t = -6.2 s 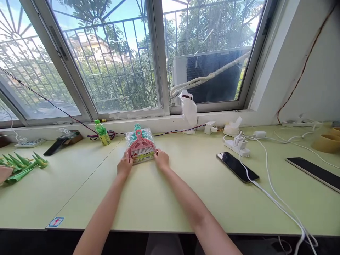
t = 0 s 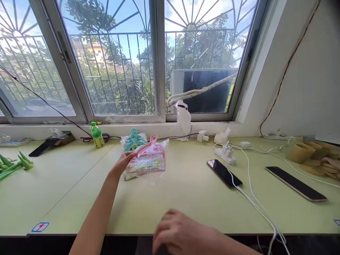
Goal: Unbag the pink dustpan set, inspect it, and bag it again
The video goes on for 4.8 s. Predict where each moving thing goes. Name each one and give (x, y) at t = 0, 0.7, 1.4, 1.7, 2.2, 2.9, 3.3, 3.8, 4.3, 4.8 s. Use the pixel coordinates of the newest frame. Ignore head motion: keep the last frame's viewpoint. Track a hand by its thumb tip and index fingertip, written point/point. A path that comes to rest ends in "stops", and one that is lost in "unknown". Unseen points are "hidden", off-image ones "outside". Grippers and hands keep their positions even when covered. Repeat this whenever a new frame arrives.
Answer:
pink dustpan: (150, 154) (171, 151) (179, 154) (179, 155) (178, 158) (179, 156) (179, 158) (185, 157) (184, 157) (180, 161)
pink hand brush: (151, 152) (169, 151) (177, 154) (177, 155) (176, 158) (178, 155) (177, 157) (183, 155) (182, 156) (179, 160)
clear plastic bag: (149, 159) (172, 153) (181, 157) (181, 157) (179, 160) (180, 158) (178, 157) (140, 144) stops
colorful paper label card: (146, 166) (176, 155) (184, 161) (184, 162) (183, 164) (185, 162) (184, 164) (191, 160) (190, 160) (187, 164)
left hand: (138, 152)/(139, 155) (167, 160)/(166, 158) (172, 166)/(172, 158) (172, 166)/(171, 157) (171, 166)/(171, 158) (167, 157)/(173, 157) (167, 157)/(171, 159) (129, 153)/(135, 147) unknown
right hand: (166, 225)/(151, 228) (182, 165)/(180, 163) (187, 159)/(188, 165) (188, 159)/(189, 165) (187, 160)/(186, 164) (190, 157)/(188, 162) (186, 163)/(186, 163) (194, 159)/(196, 163) (193, 160)/(194, 161) (190, 162)/(191, 163)

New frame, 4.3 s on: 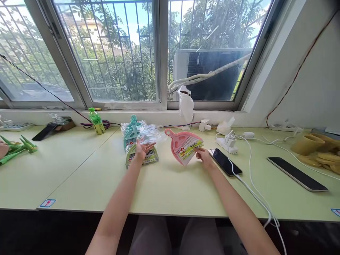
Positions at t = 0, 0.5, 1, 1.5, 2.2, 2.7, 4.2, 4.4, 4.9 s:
pink dustpan: (184, 145) (181, 150) (181, 149) (181, 151) (185, 143) (183, 144) (180, 152) stops
pink hand brush: (183, 145) (180, 148) (179, 148) (179, 149) (183, 141) (182, 142) (179, 151) stops
clear plastic bag: (140, 131) (140, 131) (133, 134) (105, 163) stops
colorful paper label card: (191, 149) (188, 153) (188, 153) (186, 154) (191, 147) (189, 148) (199, 154) (207, 151) (211, 151)
right hand: (193, 149)/(195, 150) (191, 151)/(191, 152) (190, 151)/(191, 152) (189, 152)/(190, 153) (193, 148)/(194, 149) (191, 149)/(192, 150) (198, 151)/(196, 148) (203, 150)/(201, 147) (208, 152)/(205, 149)

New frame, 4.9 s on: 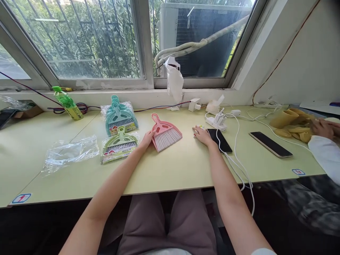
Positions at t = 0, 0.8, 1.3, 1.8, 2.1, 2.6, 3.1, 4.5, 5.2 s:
pink dustpan: (166, 135) (162, 132) (170, 131) (167, 138) (167, 137) (158, 134) (159, 142) stops
pink hand brush: (164, 133) (161, 131) (172, 129) (171, 138) (172, 137) (191, 131) (184, 140) stops
left hand: (157, 130)/(159, 133) (153, 127)/(156, 131) (169, 138)/(166, 133) (163, 133)/(166, 131) (160, 131)/(164, 131) (145, 127)/(145, 135) (149, 135)/(145, 142) (144, 129)/(144, 136) (150, 134)/(147, 141)
right hand: (196, 132)/(193, 129) (183, 129)/(180, 128) (173, 129)/(174, 129) (172, 130)/(177, 133) (173, 130)/(177, 133) (193, 123)/(194, 127) (187, 133)/(186, 134) (187, 132)/(184, 132) (178, 135)/(182, 135)

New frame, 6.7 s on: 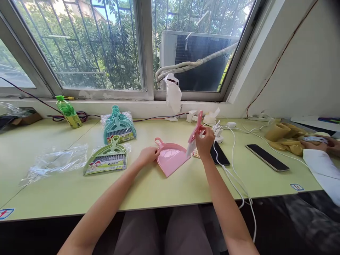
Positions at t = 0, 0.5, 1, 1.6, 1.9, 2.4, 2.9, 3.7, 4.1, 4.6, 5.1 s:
pink dustpan: (172, 157) (176, 164) (177, 163) (177, 161) (177, 161) (177, 159) (178, 154) (176, 150) (163, 146) (159, 141) (157, 140)
pink hand brush: (195, 135) (175, 159) (176, 159) (177, 159) (176, 159) (176, 157) (177, 153) (174, 146) (162, 145) (157, 141) (155, 140)
colorful paper label card: (195, 152) (195, 152) (195, 152) (195, 152) (195, 152) (195, 152) (195, 152) (195, 152) (195, 152) (185, 144) (184, 150)
left hand: (159, 151)/(156, 158) (166, 157)/(158, 164) (161, 153)/(164, 147) (158, 151)/(165, 149) (159, 150)/(165, 146) (158, 151)/(164, 147) (158, 152)/(165, 148) (171, 153)/(173, 145) (159, 148)/(161, 141) (153, 144)/(154, 138) (152, 143)/(151, 139)
right hand: (196, 131)/(197, 130) (173, 151)/(175, 150) (171, 154)/(170, 152) (171, 152)/(170, 152) (170, 152)/(170, 151) (170, 151)/(169, 153) (170, 152)/(170, 150) (171, 144)/(171, 144) (179, 139)/(176, 135) (180, 149)/(177, 145) (182, 150)/(183, 140)

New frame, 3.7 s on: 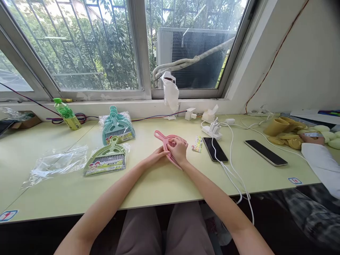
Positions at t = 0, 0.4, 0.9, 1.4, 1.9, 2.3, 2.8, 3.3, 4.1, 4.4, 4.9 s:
pink dustpan: (174, 149) (161, 145) (157, 141) (155, 140) (155, 141) stops
pink hand brush: (172, 145) (160, 144) (155, 140) (153, 139) (153, 139) (153, 139) (154, 140) stops
colorful paper label card: (198, 145) (198, 145) (182, 142) (182, 148) (183, 151) (185, 150) (183, 148) (180, 150) (179, 160) stops
left hand: (169, 152)/(171, 144) (157, 147)/(159, 140) (151, 144)/(152, 138) stops
right hand: (169, 143)/(169, 142) (177, 138)/(174, 134) (178, 147)/(175, 144) (181, 149)/(182, 138) (182, 148)/(182, 145) (181, 148)/(182, 146) (184, 147)/(183, 142) (182, 151)/(178, 146) (175, 153)/(172, 150) (177, 158)/(174, 151) (178, 158)/(176, 155)

